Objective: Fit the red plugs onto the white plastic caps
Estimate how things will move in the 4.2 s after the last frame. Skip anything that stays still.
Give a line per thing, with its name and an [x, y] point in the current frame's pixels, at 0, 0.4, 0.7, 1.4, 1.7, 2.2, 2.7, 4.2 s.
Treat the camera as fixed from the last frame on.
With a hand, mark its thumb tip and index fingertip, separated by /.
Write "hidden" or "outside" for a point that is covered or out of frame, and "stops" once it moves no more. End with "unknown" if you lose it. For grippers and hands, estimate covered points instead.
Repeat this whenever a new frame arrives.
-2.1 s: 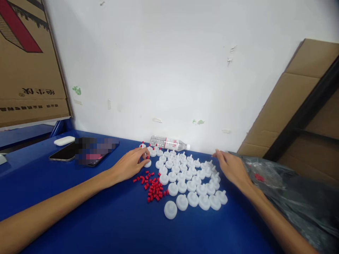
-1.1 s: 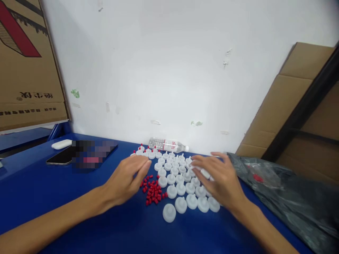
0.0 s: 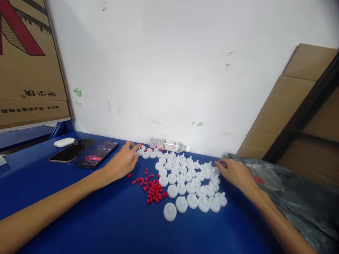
white plastic cap: [137, 157] [138, 157] [162, 173] [205, 160] [226, 154] [228, 177] [224, 178] [224, 178]
white plastic cap: [146, 155] [146, 155] [146, 155] [146, 155] [146, 155] [146, 155] [146, 155] [172, 193]
left hand: [140, 153]/[142, 147] [137, 155]/[139, 157] [160, 177]/[159, 174] [158, 170]/[152, 185] [148, 153]/[142, 162] [145, 163]/[142, 168] [142, 154]/[145, 148] [163, 192]/[159, 200]
right hand: [217, 163]/[218, 166] [217, 154]/[217, 158] [185, 182]/[185, 162] [185, 180]/[176, 177] [220, 154]/[219, 152] [229, 171]/[229, 174] [224, 165]/[226, 170] [169, 197]/[168, 189]

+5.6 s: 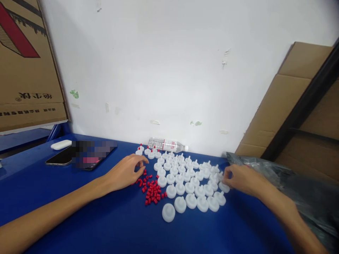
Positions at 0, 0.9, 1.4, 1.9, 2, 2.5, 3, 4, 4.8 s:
white plastic cap: [139, 153] [138, 157] [145, 158] [168, 207] [169, 203] [169, 199] [203, 159] [206, 172] [204, 175]
small red plug: [139, 148] [137, 150] [141, 154] [156, 182] [162, 192] hidden hidden hidden hidden
left hand: [144, 166]/[149, 165] [139, 155]/[138, 152] [145, 156]/[143, 157] [160, 198]/[154, 203] [160, 199]/[153, 206] [164, 200]/[157, 201] [146, 159]/[138, 168] [143, 162]/[143, 166] [142, 165]/[143, 168]
right hand: [226, 180]/[227, 182] [218, 152]/[224, 166] [204, 159]/[203, 157] [163, 212]/[163, 203] [171, 204]/[164, 198] [168, 204]/[162, 193] [204, 162]/[199, 153] [205, 165]/[207, 170] [204, 170]/[206, 176]

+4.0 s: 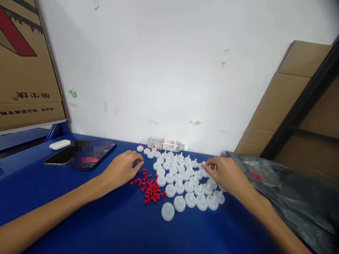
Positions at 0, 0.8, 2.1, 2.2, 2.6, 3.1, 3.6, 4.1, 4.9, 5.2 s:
white plastic cap: [140, 148] [140, 148] [140, 148] [140, 148] [139, 150] [136, 156] [152, 160] [174, 198] [215, 155] [219, 151]
small red plug: [140, 144] [140, 144] [140, 144] [140, 144] [138, 146] [134, 151] hidden hidden hidden [144, 156]
left hand: [142, 162]/[142, 166] [141, 165]/[142, 168] [137, 149]/[139, 143] [138, 150]/[140, 142] [138, 151]/[140, 145] [140, 152]/[139, 155] [150, 166]/[156, 162] [157, 199]/[167, 193] [138, 150]/[134, 161] [145, 156]/[142, 159]
right hand: [204, 164]/[207, 169] [203, 169]/[205, 175] [202, 163]/[203, 170] [201, 162]/[204, 170] [201, 161]/[204, 169] [202, 161]/[203, 169] [187, 173]/[184, 159] [166, 202]/[165, 189] [205, 158]/[210, 150] [214, 152]/[216, 147]

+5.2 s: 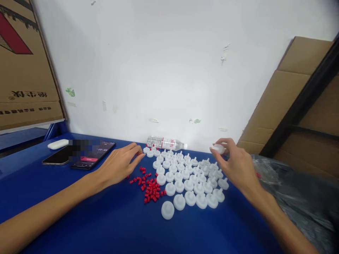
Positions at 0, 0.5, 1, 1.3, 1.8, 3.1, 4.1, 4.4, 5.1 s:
white plastic cap: [218, 149] [224, 157] [224, 170] [223, 172] [222, 172] [222, 172] [222, 172] [222, 172] hidden
white plastic cap: [146, 150] [146, 150] [146, 150] [146, 150] [146, 150] [171, 193] [228, 151] [225, 160] hidden
small red plug: [143, 155] [140, 159] [140, 167] [141, 168] hidden hidden hidden hidden hidden
small red plug: [146, 145] [146, 145] [146, 145] [146, 145] [146, 145] hidden [142, 156] [144, 159] hidden
small red plug: [150, 149] [150, 149] [150, 149] [150, 149] [150, 149] [150, 149] [150, 149] [150, 149] [143, 151]
left hand: [144, 155]/[141, 158] [139, 160]/[144, 160] [139, 164]/[141, 166] [143, 162]/[142, 167] [142, 150]/[146, 144] [165, 181]/[161, 191] [146, 156]/[145, 159] [147, 160]/[151, 158] [148, 161]/[155, 149]
right hand: [213, 150]/[216, 145] [221, 155]/[224, 156] [225, 165]/[225, 166] [222, 161]/[224, 166] [221, 157]/[225, 163] [159, 205]/[165, 186] [221, 148]/[223, 148] [224, 157]/[225, 158] [219, 153]/[219, 161]

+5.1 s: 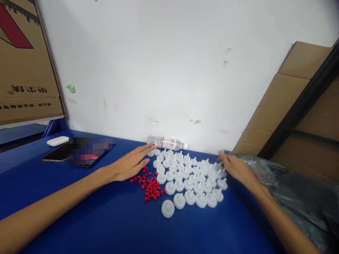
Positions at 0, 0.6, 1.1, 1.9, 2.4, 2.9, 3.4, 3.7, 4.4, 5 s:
white plastic cap: [150, 153] [140, 158] [171, 172] [207, 167] [218, 152] [213, 158] [212, 161] [212, 161] [212, 161] hidden
left hand: [149, 160]/[157, 148] [143, 152]/[143, 154] [158, 174]/[167, 173] [146, 148]/[138, 158] [149, 158]/[150, 160] [150, 163]/[149, 166] [151, 164]/[150, 167] [151, 163]/[150, 167] [152, 163]/[149, 167] [160, 149]/[161, 146]
right hand: [220, 153]/[219, 161] [224, 149]/[221, 157] [171, 189]/[172, 165] [195, 162]/[193, 156] [215, 151]/[216, 151] [216, 156]/[216, 157] [212, 158]/[215, 157] [214, 153]/[211, 160] [214, 153]/[211, 160] [218, 148]/[212, 152]

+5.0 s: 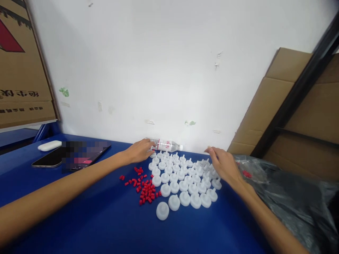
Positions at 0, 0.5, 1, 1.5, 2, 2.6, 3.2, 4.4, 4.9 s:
white plastic cap: [153, 155] [163, 158] [177, 165] [216, 155] [213, 162] hidden hidden hidden hidden
white plastic cap: [148, 151] [148, 151] [148, 151] [148, 151] [148, 151] [144, 158] [171, 175] [193, 161] [189, 169]
small red plug: [153, 148] [163, 152] [154, 153] [147, 153] hidden hidden hidden hidden hidden
left hand: [155, 151]/[155, 148] [168, 156]/[164, 157] [174, 151]/[163, 167] [148, 157]/[146, 160] [148, 149]/[150, 147] [145, 153]/[144, 154] [165, 177]/[163, 176] [146, 164]/[147, 166] [144, 166]/[148, 168]
right hand: [210, 149]/[206, 153] [175, 177]/[176, 151] [175, 170]/[173, 159] [215, 152]/[217, 153] [212, 159]/[213, 156] [221, 145]/[215, 151] [169, 183]/[166, 171] [192, 161]/[192, 160] [189, 166]/[190, 167]

